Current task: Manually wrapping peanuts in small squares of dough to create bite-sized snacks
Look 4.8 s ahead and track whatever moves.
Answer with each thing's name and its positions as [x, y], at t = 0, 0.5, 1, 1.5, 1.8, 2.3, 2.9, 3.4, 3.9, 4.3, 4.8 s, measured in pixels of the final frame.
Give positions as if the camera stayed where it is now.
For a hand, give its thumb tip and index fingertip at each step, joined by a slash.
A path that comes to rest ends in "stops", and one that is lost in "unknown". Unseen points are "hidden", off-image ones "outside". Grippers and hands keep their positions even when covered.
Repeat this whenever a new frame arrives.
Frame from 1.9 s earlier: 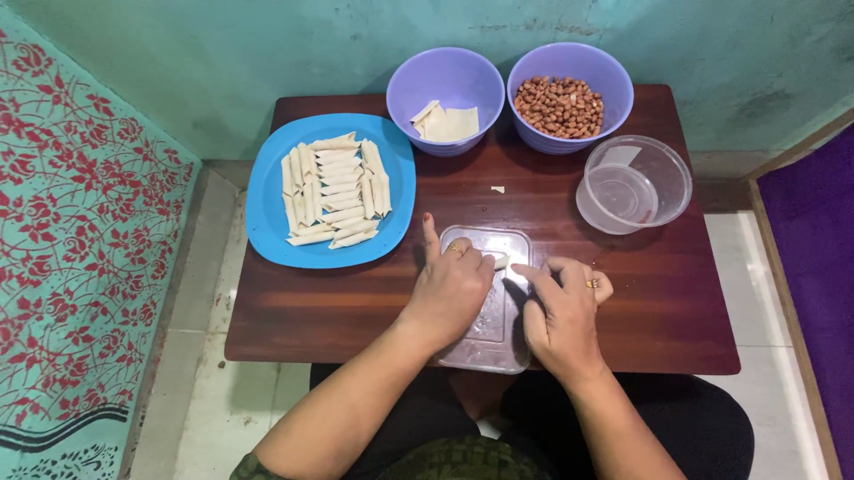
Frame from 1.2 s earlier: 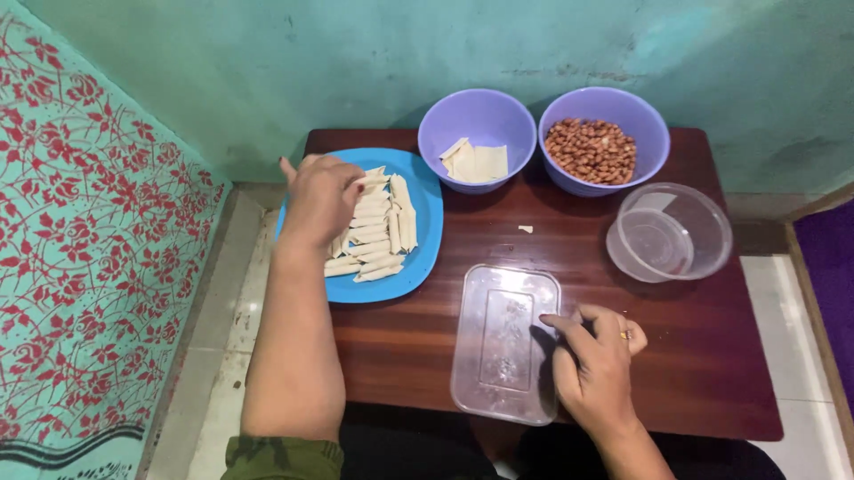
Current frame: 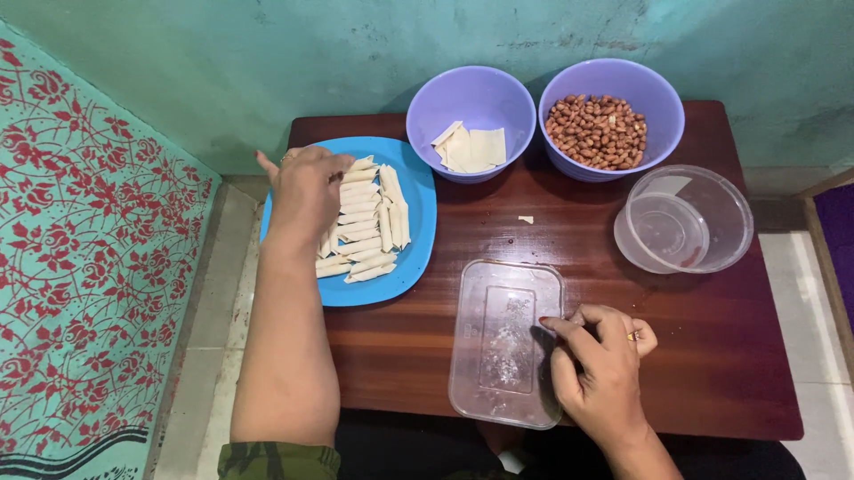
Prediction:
small square dough wrapper: hidden hidden hidden hidden [490, 144] [465, 134] [491, 184] [515, 372] [513, 370] [518, 370] [537, 371]
left hand: [336, 171]/[354, 165] [441, 151]/[446, 139] [462, 183]/[452, 152] [469, 174]/[457, 157] [482, 162]/[476, 142] [460, 117]/[464, 108] [473, 175]/[479, 172] [502, 366]/[506, 350] [492, 363]/[501, 353] [505, 396]/[513, 369] [527, 399]/[519, 370]
right hand: [566, 345]/[544, 325] [551, 341]/[542, 327] [559, 342]/[546, 331] [562, 341]/[550, 331] [561, 342]/[550, 331] [562, 343]/[550, 331] [583, 343]/[572, 325] [580, 346]/[577, 337] [570, 350]/[560, 340] [551, 368]/[540, 356] [692, 186]/[661, 165]

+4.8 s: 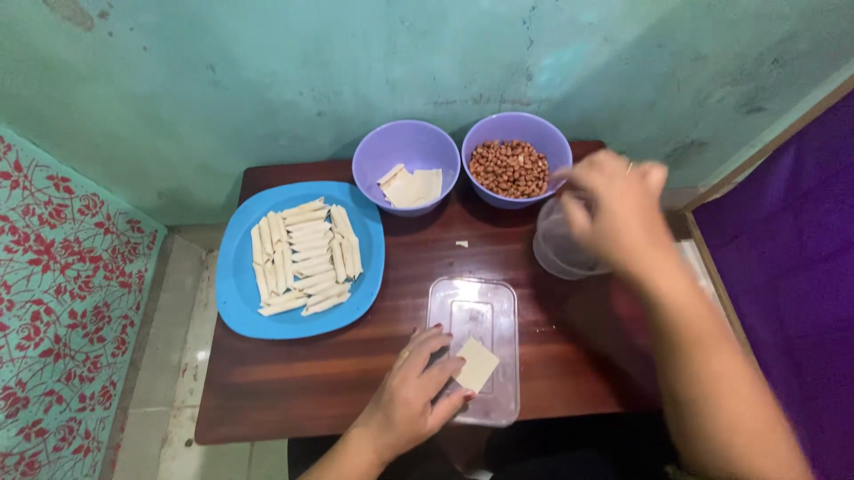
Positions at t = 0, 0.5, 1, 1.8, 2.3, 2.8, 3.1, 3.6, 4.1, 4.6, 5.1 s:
left hand: [469, 390]/[460, 365] [459, 377]/[456, 365] [458, 373]/[454, 364] [467, 392]/[465, 369] [475, 394]/[468, 372] [467, 387]/[471, 381] stops
right hand: [573, 201]/[550, 187] [549, 160]/[528, 168] [551, 153]/[525, 162] [524, 332]/[516, 340] [485, 383]/[487, 380] [487, 384]/[485, 379] [492, 392]/[489, 391] [489, 388]/[483, 380] stops

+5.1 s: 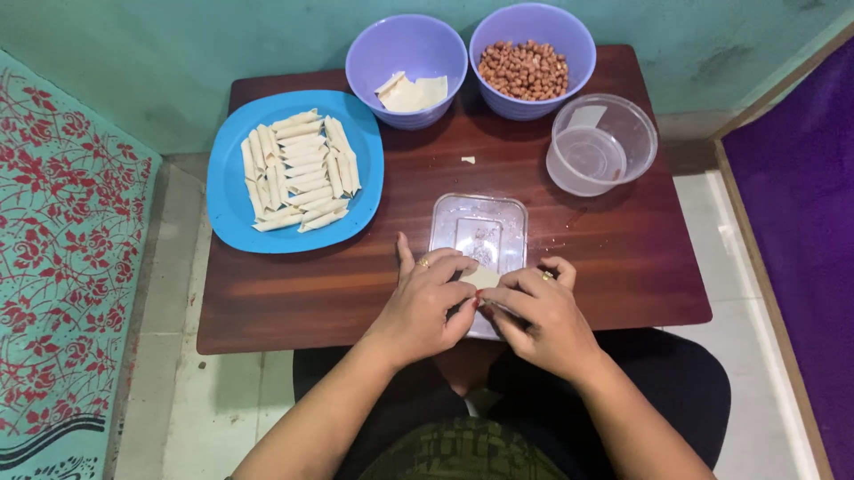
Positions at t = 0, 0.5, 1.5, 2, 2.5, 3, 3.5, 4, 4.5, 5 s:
left hand: [475, 303]/[472, 299] [472, 298]/[472, 293] [478, 294]/[473, 290] [476, 295]/[465, 298] [478, 290]/[468, 293] [478, 284]/[472, 279] [473, 291]/[470, 282] [460, 292]/[470, 290] [482, 314]/[471, 303] [473, 320]/[481, 295]
right hand: [492, 310]/[485, 300] [489, 308]/[488, 302] [495, 304]/[488, 291] [499, 303]/[482, 287] [496, 303]/[482, 286] [505, 299]/[498, 284] [487, 294]/[488, 286] [474, 323]/[481, 300] [483, 337]/[489, 302] [475, 349]/[486, 298]

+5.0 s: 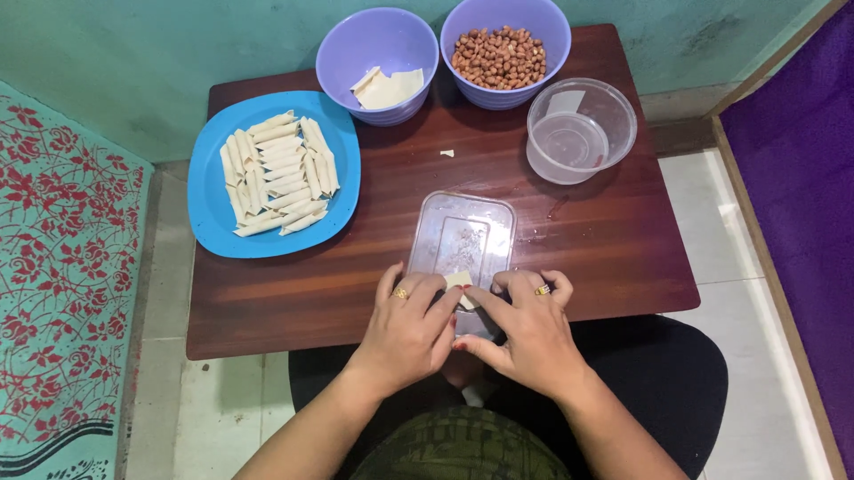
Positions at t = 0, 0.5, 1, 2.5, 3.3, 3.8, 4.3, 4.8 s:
right hand: [457, 345]/[467, 292] [548, 255]/[563, 212] [522, 288]/[499, 256] [555, 253]/[564, 207] [481, 326]/[456, 279] [565, 256]/[566, 212] [493, 324]/[470, 282] [496, 349]/[476, 292]

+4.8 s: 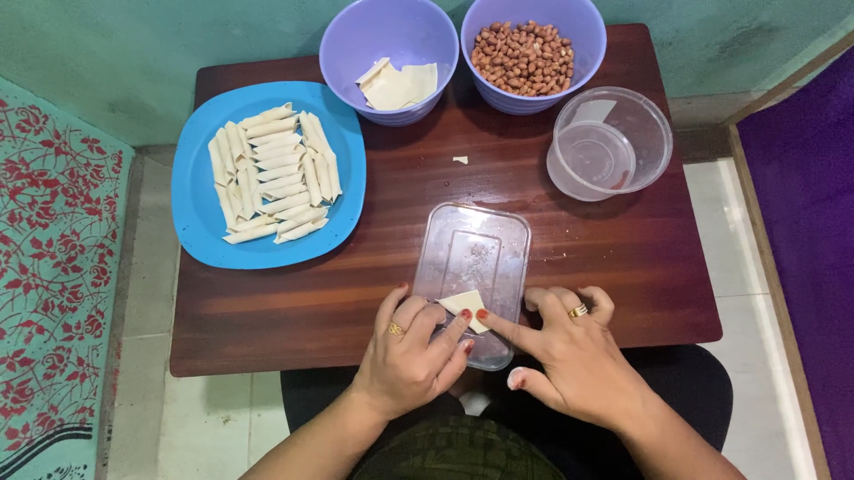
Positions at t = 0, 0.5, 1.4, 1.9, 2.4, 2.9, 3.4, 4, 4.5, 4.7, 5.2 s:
small square dough wrapper: [464, 309] [466, 309] [474, 315] [477, 314] [480, 314] [484, 312] [484, 304] [480, 288] [480, 280] [480, 277] [479, 306]
left hand: [467, 342]/[466, 317] [467, 339]/[465, 317] [459, 319]/[467, 314] [466, 311]/[463, 307] [470, 311]/[463, 313] [469, 311]/[469, 312] [499, 361]/[474, 299] [470, 311]/[471, 272] [462, 285]/[469, 281] [467, 287]/[469, 276] [470, 313]/[469, 305]
right hand: [504, 383]/[482, 315] [491, 359]/[480, 294] [512, 348]/[517, 315] [503, 330]/[505, 301] [507, 322]/[508, 300] [510, 320]/[512, 302] [523, 333]/[513, 302] [534, 335]/[515, 303] [533, 337]/[515, 303] [532, 338]/[514, 303] [517, 341]/[507, 303]

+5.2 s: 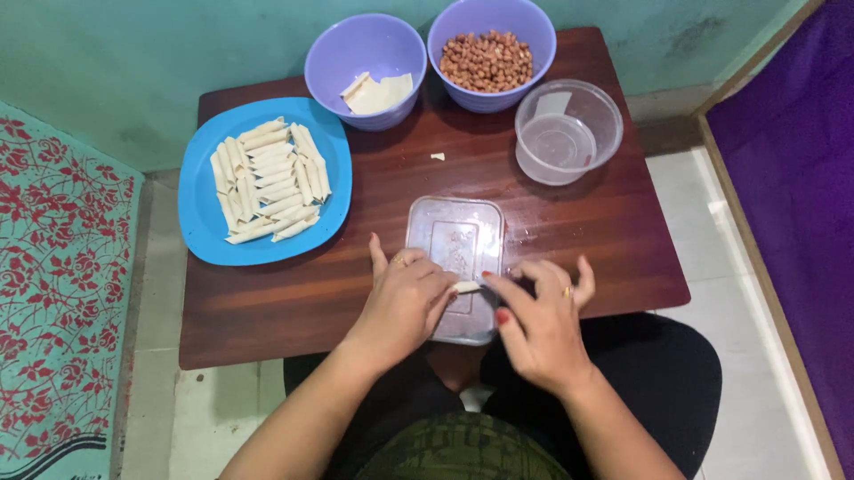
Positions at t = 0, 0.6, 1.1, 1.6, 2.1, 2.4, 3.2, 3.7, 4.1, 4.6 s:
small square dough wrapper: [464, 287] [456, 270] [447, 267] [451, 270] [456, 289] [457, 282] [456, 269] [458, 260] [458, 253] [458, 247]
left hand: [456, 294]/[455, 287] [437, 288]/[443, 281] [437, 270]/[438, 266] [442, 274]/[445, 269] [451, 296]/[449, 289] [450, 289]/[448, 286] [449, 275]/[448, 271] [449, 264]/[451, 261] [449, 257]/[451, 256] [448, 258]/[451, 247]
right hand: [498, 312]/[488, 280] [467, 300]/[455, 275] [457, 273]/[457, 266] [465, 278]/[456, 267] [466, 291]/[466, 286] [465, 288]/[466, 283] [468, 275]/[466, 268] [470, 265]/[468, 259] [473, 259]/[471, 252] [474, 248]/[473, 239]

